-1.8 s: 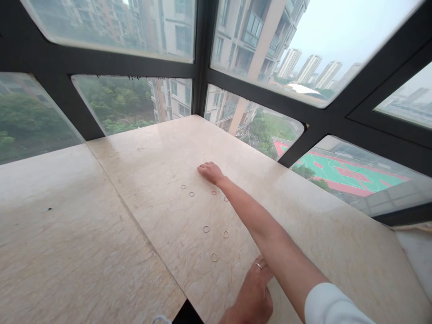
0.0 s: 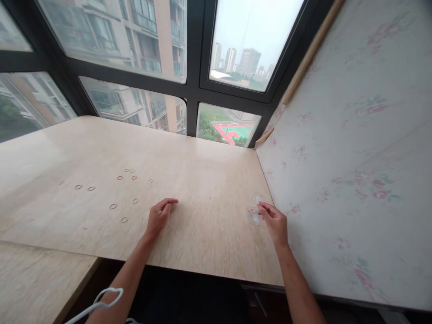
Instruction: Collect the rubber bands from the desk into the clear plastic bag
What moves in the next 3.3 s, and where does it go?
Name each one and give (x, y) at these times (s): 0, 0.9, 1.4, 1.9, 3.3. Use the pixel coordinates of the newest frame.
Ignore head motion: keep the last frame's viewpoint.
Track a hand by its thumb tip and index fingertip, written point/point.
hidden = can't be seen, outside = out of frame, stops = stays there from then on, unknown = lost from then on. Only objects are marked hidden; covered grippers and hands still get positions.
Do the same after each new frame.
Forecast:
dark rubber band: (113, 206) (113, 206) (113, 206) (111, 209) (230, 208)
left hand: (170, 204)/(177, 202) (169, 202)/(175, 201) (141, 210)/(143, 201) (110, 210)/(113, 211) (228, 208)/(228, 210)
right hand: (260, 207)/(259, 203) (244, 235)/(245, 249) (239, 238)/(246, 254) (238, 236)/(242, 249) (242, 234)/(250, 255)

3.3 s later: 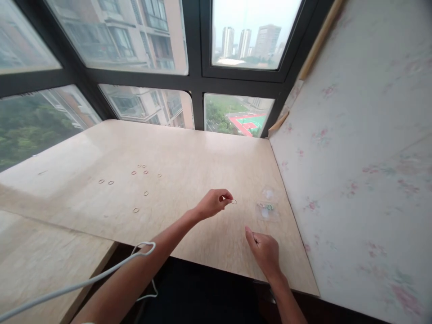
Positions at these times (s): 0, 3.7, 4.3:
dark rubber band: (111, 183) hidden (267, 213)
right hand: (247, 229)/(256, 251) (182, 188)/(183, 192) (268, 212)/(267, 211)

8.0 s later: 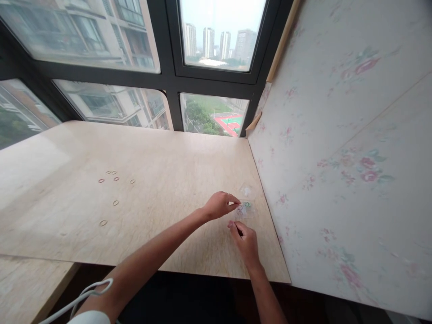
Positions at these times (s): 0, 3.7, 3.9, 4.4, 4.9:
dark red rubber band: (115, 179) (135, 174) (143, 174) (168, 175) (227, 196)
right hand: (231, 223)/(229, 233) (136, 174)/(138, 177) (147, 176)/(146, 177) (169, 176)/(166, 177) (226, 195)/(228, 195)

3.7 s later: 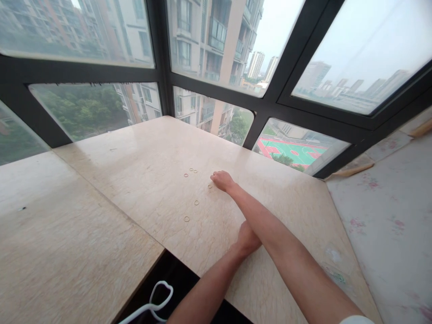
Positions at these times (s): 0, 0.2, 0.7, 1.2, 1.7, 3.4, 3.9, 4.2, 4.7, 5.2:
dark red rubber band: (212, 178) (221, 182) (250, 194) (338, 258) (343, 280) hidden hidden hidden hidden hidden
red rubber band: (186, 176) (186, 176) (186, 176) (186, 176) (186, 176) hidden (188, 175) (191, 180) (279, 207) (343, 273)
right hand: (216, 179)/(214, 181) (223, 184)/(221, 184) (252, 196)/(247, 195) (336, 257)/(332, 256) (345, 283)/(334, 278) unknown

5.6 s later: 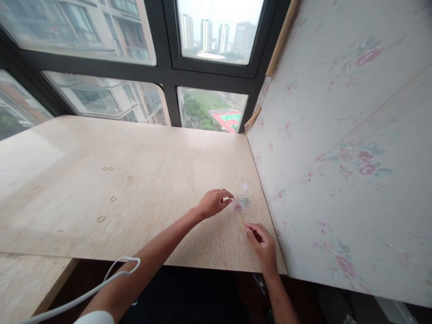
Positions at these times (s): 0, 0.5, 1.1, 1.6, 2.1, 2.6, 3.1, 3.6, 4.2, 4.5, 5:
yellow rubber band: (113, 199) (113, 199) (113, 199) (122, 201) (131, 195) (174, 189) (234, 204) (247, 203) hidden hidden hidden
left hand: (231, 201)/(234, 200) (187, 202)/(191, 203) (180, 200)/(187, 196) (181, 199)/(187, 196) unknown
right hand: (248, 229)/(244, 226) (241, 227)/(239, 225) (105, 207)/(102, 201) (121, 202)/(122, 203) (128, 195)/(128, 196) (172, 188)/(173, 187) (234, 204)/(235, 202) (251, 203)/(251, 202) (254, 218)/(255, 232) (254, 220)/(255, 233) (256, 222)/(254, 234)

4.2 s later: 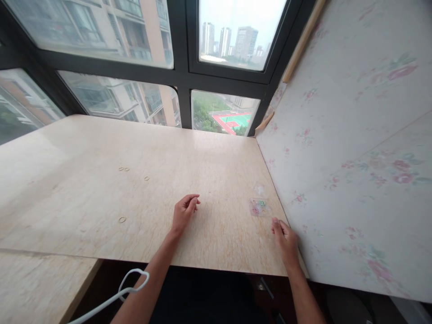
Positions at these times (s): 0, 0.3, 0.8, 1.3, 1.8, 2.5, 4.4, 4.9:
olive yellow rubber band: (122, 220) (122, 220) (122, 221) (122, 222) (131, 198) (254, 205) hidden hidden
small yellow rubber band: (146, 178) (146, 178) (146, 178) (146, 178) (146, 178) (146, 178) (147, 180) (154, 184)
left hand: (196, 199)/(199, 197) (170, 202)/(175, 200) (120, 223)/(123, 223) (119, 227)/(118, 229) (134, 197)/(134, 191) (253, 204)/(250, 206) (207, 199)/(210, 199) unknown
right hand: (275, 221)/(275, 234) (274, 223)/(274, 235) (276, 225)/(272, 236) (273, 226)/(271, 237) (272, 226)/(271, 237) (275, 223)/(273, 237) (146, 181)/(146, 182) (153, 185)/(152, 186)

